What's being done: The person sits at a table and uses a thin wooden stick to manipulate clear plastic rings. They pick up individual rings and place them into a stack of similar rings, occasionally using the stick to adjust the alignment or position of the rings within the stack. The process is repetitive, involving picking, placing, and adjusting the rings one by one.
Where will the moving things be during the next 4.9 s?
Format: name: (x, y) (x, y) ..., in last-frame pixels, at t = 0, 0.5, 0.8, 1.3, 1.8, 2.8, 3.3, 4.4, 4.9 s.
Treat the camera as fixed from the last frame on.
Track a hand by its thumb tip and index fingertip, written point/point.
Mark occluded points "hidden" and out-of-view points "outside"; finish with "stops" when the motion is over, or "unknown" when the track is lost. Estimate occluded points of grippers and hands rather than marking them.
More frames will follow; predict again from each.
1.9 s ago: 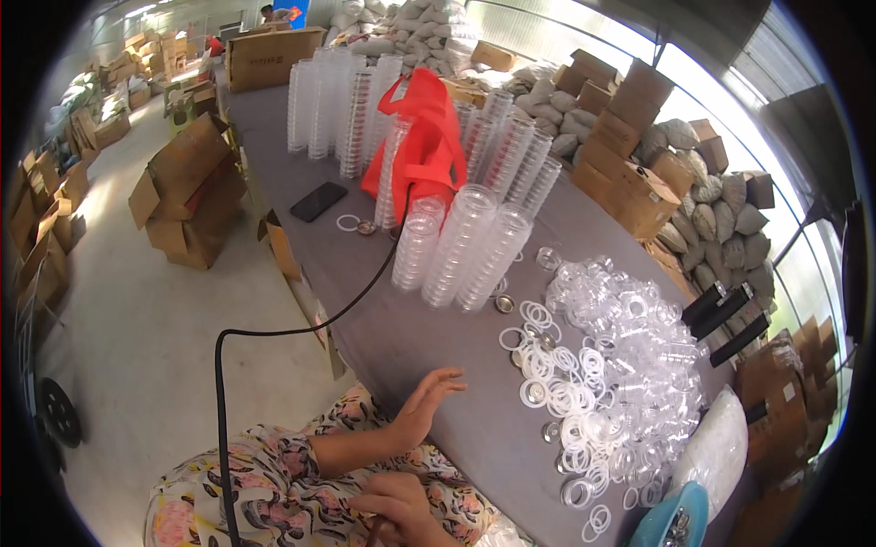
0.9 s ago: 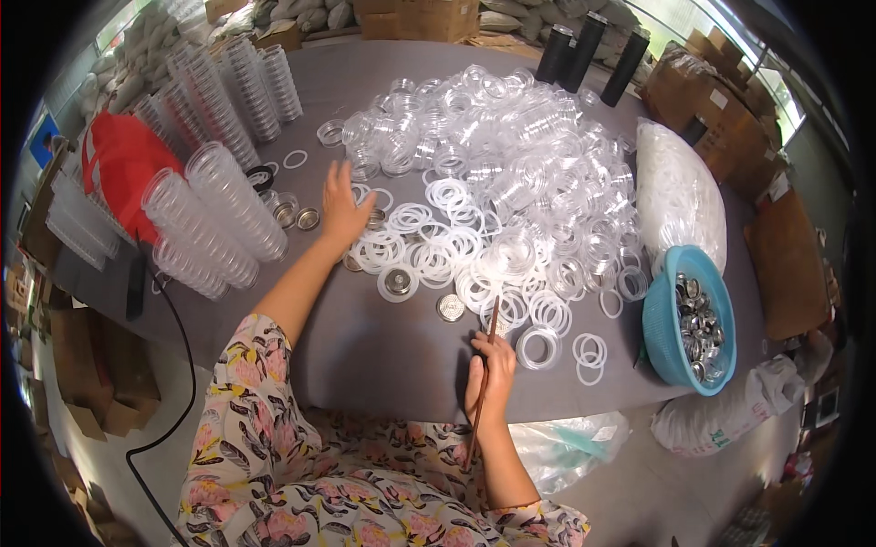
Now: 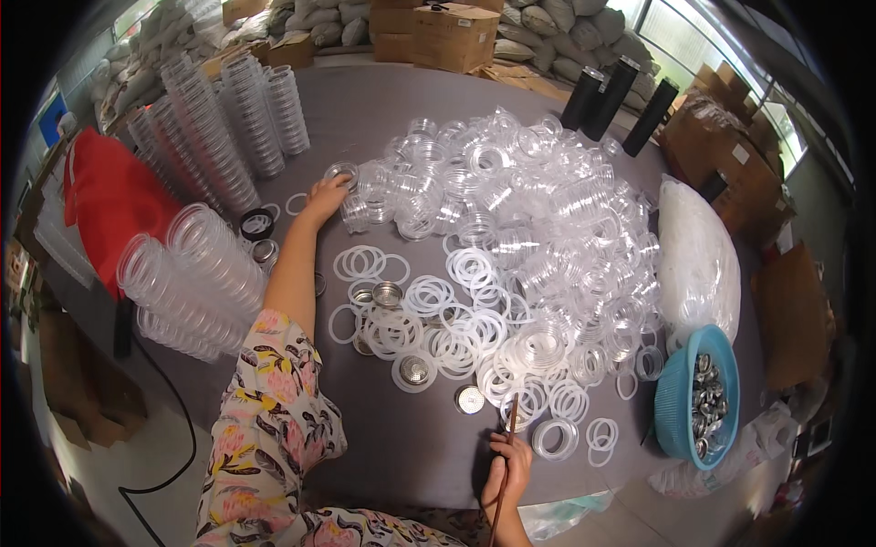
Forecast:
clear plastic lid ring: (341, 178) (363, 253) (386, 319) (439, 450) stops
thin white gasket ring: hidden hidden hidden hidden hidden (359, 328) (388, 408) (390, 421) (390, 421)
left hand: (342, 191)/(346, 177) (390, 234)/(378, 234) (372, 242)/(365, 246) (424, 366)/(417, 345) (423, 281)/(423, 269) (341, 346)/(340, 337) (371, 400)/(368, 398) (384, 355)/(391, 346) (416, 469)/(429, 462)
right hand: (496, 456)/(493, 447) (507, 445)/(503, 433) (515, 434)/(508, 421) (516, 427)/(523, 413) (514, 433)/(512, 418) (502, 444)/(495, 433) (498, 444)/(492, 433) stops

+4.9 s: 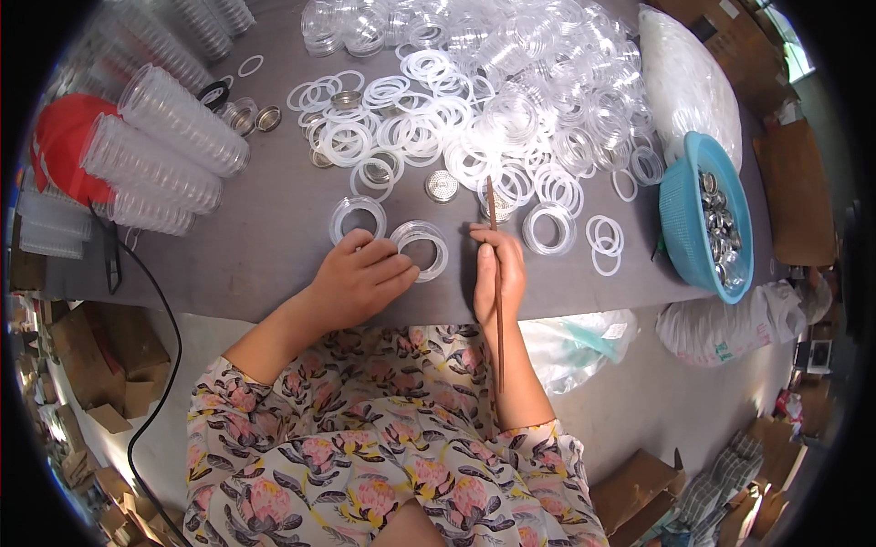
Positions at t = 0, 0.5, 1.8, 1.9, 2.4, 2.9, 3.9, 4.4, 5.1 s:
thin wooden stick: (497, 284) (425, 265) (503, 294) (497, 294) (508, 249) (521, 243) (515, 313) (514, 303) (399, 204)
clear plastic lid ring: (419, 252) (387, 239) (437, 235) (437, 235) (437, 235) (437, 235) (437, 235) (437, 235) (305, 188)
clear plastic lid ring: (357, 223) (357, 223) (357, 223) (357, 223) (357, 223) (357, 223) (357, 223) (357, 223) (275, 151)
clear plastic lid ring: (549, 230) (549, 230) (549, 230) (549, 230) (549, 230) (549, 230) (549, 230) (456, 241) (352, 174)
clear plastic lid ring: hidden hidden hidden hidden hidden hidden (503, 248) (504, 245) (396, 182)
left hand: (395, 282)/(409, 269) (364, 176)/(366, 164) (499, 145)/(509, 137) (496, 146)/(505, 138) (495, 145)/(513, 135) (454, 268)/(471, 259) (483, 263)/(491, 262) (471, 257)/(482, 227) (337, 205)/(318, 152)
right hand: (480, 246)/(477, 238) (401, 275)/(410, 246) (479, 266)/(499, 256) (477, 269)/(495, 260) (486, 256)/(498, 250) (488, 264)/(502, 255) (510, 277)/(521, 268) (475, 276)/(518, 260) (369, 212)/(394, 178)

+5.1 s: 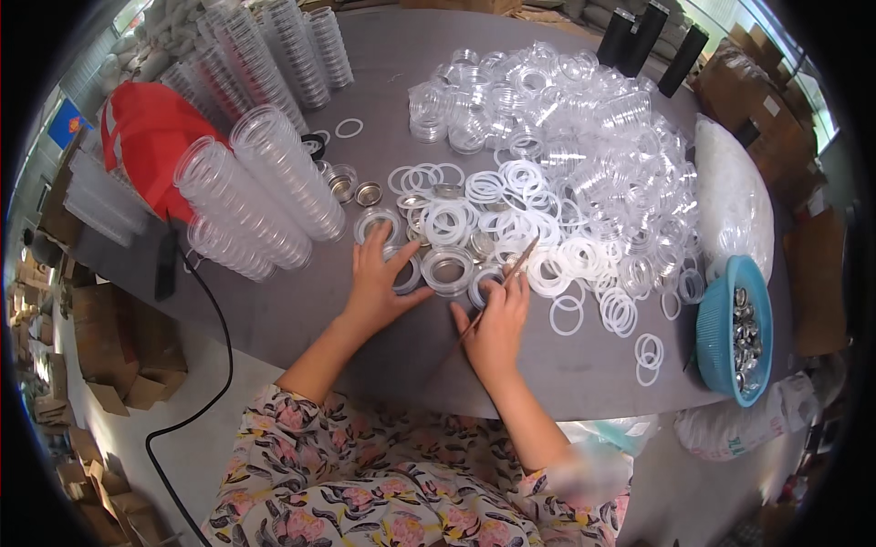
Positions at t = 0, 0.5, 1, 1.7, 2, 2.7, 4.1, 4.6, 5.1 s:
thin wooden stick: (486, 306) (538, 328) (586, 342) (573, 340) (571, 343) (550, 384) (553, 382) (530, 343) (530, 350)
clear plastic lid ring: (400, 271) (389, 236) stops
clear plastic lid ring: (378, 230) (375, 200) stops
clear plastic lid ring: (446, 269) (437, 241) stops
clear plastic lid ring: (489, 287) (481, 265) stops
clear plastic lid ring: hidden hidden hidden hidden (552, 333) (567, 355) (558, 361) stops
clear plastic lid ring: hidden hidden hidden hidden hidden (498, 327) (503, 328) (486, 330) (441, 309)
left hand: (426, 293)/(419, 242) (448, 250)/(457, 199) (598, 182)/(588, 150) (566, 309)/(576, 272) (533, 313)/(543, 277) (505, 287)/(506, 273) (496, 356)/(526, 309) (494, 358)/(494, 294) (442, 330)/(446, 277)
right hand: (456, 307)/(486, 283) (507, 321)/(535, 302) (579, 318)/(598, 313) (565, 317)/(579, 311) (572, 315)/(576, 317) (530, 367)/(554, 355) (524, 372)/(549, 362) (480, 360)/(518, 348) (485, 363)/(522, 353)

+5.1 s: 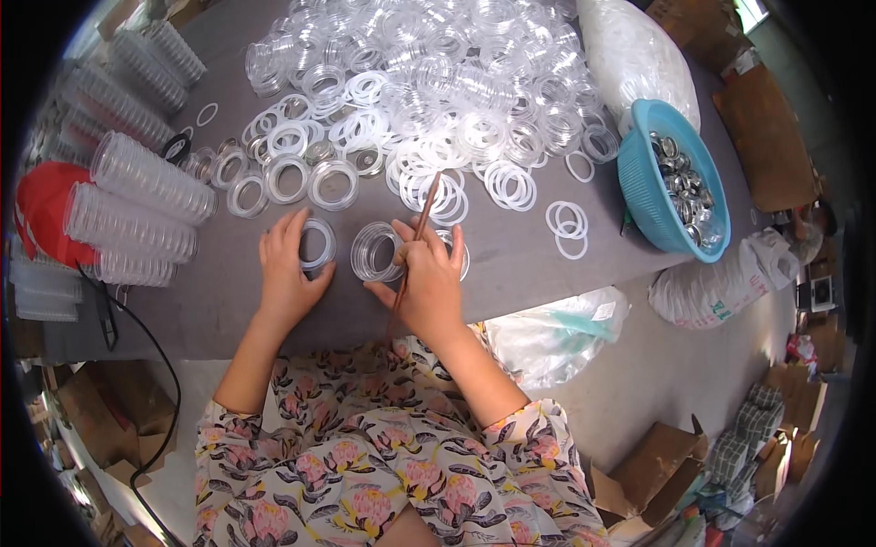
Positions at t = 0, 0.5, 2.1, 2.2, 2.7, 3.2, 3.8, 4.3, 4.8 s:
thin wooden stick: (413, 253) (459, 296) (469, 285) (470, 282) (482, 297) (480, 295) (478, 281) (466, 285) (466, 282)
thin white gasket ring: hidden hidden hidden hidden (405, 241) (376, 246) (375, 251) (375, 251) hidden
left hand: (326, 265)/(305, 211) (369, 276)/(382, 261) (364, 186)/(361, 181) (368, 184)/(365, 179) (386, 270)/(401, 259) (362, 271)/(371, 261) (411, 187)/(414, 172) (392, 153)/(395, 145) (401, 197)/(400, 193)
right hand: (374, 282)/(402, 259) (427, 283)/(455, 267) (433, 264)/(452, 260) (441, 261)/(461, 257) (458, 264)/(479, 261) (456, 265)/(477, 261) (450, 266)/(467, 258) (443, 262)/(465, 257) (448, 252)/(465, 253)

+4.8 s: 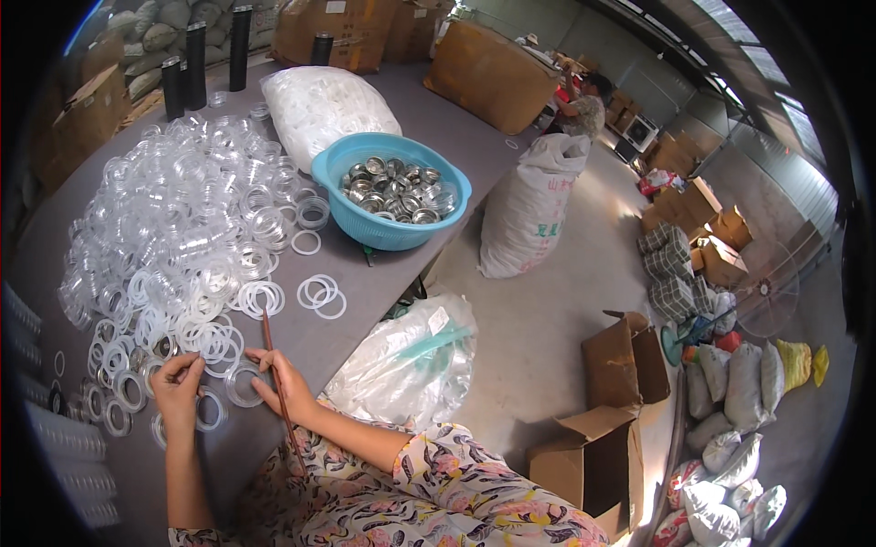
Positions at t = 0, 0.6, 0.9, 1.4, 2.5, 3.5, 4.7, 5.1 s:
thin wooden stick: (282, 390) (285, 384) (296, 387) (298, 390) (321, 367) stops
thin white gasket ring: (219, 356) (248, 372) (251, 382) (249, 378) hidden hidden hidden hidden
left hand: (198, 361)/(196, 358) (234, 380)/(228, 373) (236, 388)/(229, 383) (256, 407)/(253, 398) (183, 324)/(176, 312) (260, 320)/(261, 316) (278, 372)/(281, 362) (256, 322)/(259, 311)
right hand: (255, 378)/(264, 370) (261, 371)/(267, 364) (265, 370)/(272, 363) (268, 371)/(274, 364) (298, 344)/(306, 339) stops

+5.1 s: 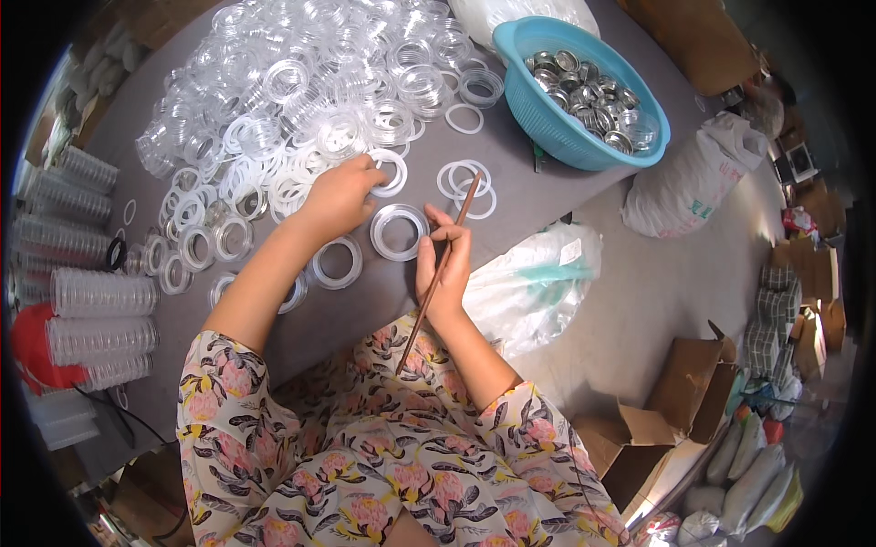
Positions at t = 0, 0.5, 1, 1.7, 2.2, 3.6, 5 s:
thin wooden stick: (438, 273) (438, 275) (440, 274) (293, 386) (284, 379) (286, 378) (379, 298)
clear plastic lid ring: (227, 294) (227, 294) (235, 325) (245, 360) (230, 362) (232, 356) hidden
thin white gasket ring: (386, 172) (385, 192) (380, 193) hidden hidden hidden hidden
left hand: (376, 195)/(384, 183) (367, 211)/(372, 201) (326, 153)/(326, 147) (217, 360)/(222, 352) (207, 359)/(209, 354) (258, 374)/(236, 363) (268, 153)/(263, 130)
right hand: (421, 238)/(435, 237) (421, 240)/(436, 237) (425, 238)/(441, 235) (272, 382)/(265, 368) (270, 384)/(262, 374) (270, 383)/(264, 372) (341, 293)/(362, 269)

